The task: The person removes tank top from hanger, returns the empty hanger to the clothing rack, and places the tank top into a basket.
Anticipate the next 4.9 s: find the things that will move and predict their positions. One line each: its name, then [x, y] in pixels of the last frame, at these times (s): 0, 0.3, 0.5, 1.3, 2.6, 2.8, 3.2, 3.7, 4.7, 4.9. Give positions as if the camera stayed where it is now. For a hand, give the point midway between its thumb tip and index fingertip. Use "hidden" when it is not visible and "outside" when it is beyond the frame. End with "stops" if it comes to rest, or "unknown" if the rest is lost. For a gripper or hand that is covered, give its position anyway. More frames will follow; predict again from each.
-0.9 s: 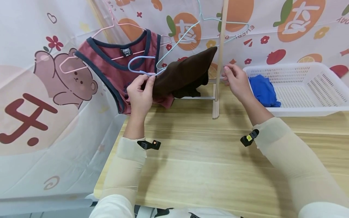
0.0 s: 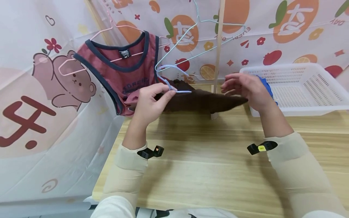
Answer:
dark brown garment: [197, 101] [199, 110] [197, 114] [195, 111] [188, 106] [188, 107] [187, 107] [189, 109] [192, 118] [191, 118]
lavender-blue wire hanger: [178, 91] [187, 104] [187, 107] [175, 98] [175, 84] [178, 83] [182, 81] [185, 81] [196, 82] [197, 82]
left hand: [166, 92] [175, 104] [175, 108] [161, 96] [155, 86] [159, 86] [164, 85] [168, 85] [179, 87] [179, 88]
right hand: [222, 79] [206, 104] [199, 115] [211, 113] [214, 102] [209, 104] [199, 114] [198, 105] [179, 99] [178, 101]

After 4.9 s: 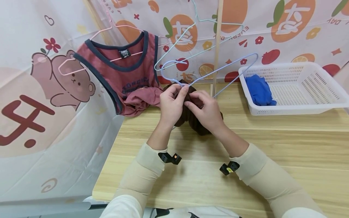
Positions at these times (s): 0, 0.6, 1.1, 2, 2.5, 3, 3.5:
dark brown garment: [191, 116] [187, 110] [184, 110] [185, 106] [189, 106] stops
lavender-blue wire hanger: [196, 81] [189, 73] [166, 68] [140, 75] [122, 64] [136, 54] [153, 31]
left hand: [179, 86] [171, 82] [141, 71] [112, 78] [93, 65] [115, 41] [135, 9]
right hand: [178, 99] [180, 105] [181, 114] [177, 111] [176, 124] [177, 125] [178, 126]

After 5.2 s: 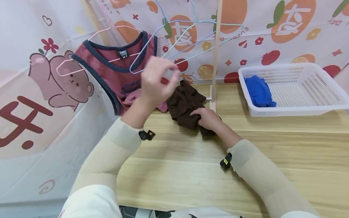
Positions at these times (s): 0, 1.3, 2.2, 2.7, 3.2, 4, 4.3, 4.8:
dark brown garment: [188, 105] [218, 111] [204, 115] [205, 111] [201, 112] [202, 109] [205, 108] [216, 111]
left hand: [169, 68] [197, 107] [184, 90] [196, 92] [190, 87] [187, 88] [188, 93] [195, 105]
right hand: [187, 117] [222, 102] [208, 103] [195, 104] [190, 107] [190, 108] [198, 106] [206, 107]

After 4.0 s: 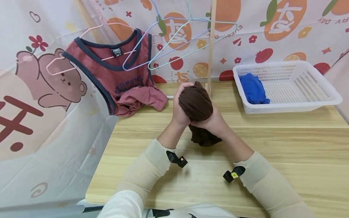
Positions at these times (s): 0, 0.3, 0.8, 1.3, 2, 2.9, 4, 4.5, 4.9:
dark brown garment: [197, 108] [201, 106] [212, 109] [211, 118] [209, 113] [206, 106] [206, 108] [196, 100] [201, 100]
left hand: [182, 86] [184, 92] [191, 104] [201, 117] [199, 115] [196, 100] [200, 104] [190, 96] [185, 95]
right hand: [186, 107] [194, 105] [202, 106] [197, 113] [203, 110] [205, 100] [210, 91] [200, 93] [198, 97]

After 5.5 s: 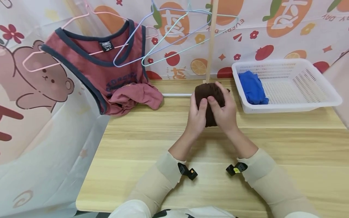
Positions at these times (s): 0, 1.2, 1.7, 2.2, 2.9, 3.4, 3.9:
dark brown garment: [209, 102] [270, 88] [268, 89] [268, 91] [264, 93] [272, 90] [272, 90]
left hand: [194, 92] [213, 110] [211, 111] [190, 99] [86, 53] [66, 15] [69, 6]
right hand: [203, 91] [266, 74] [262, 73] [259, 75] [257, 74] [208, 50] [198, 49]

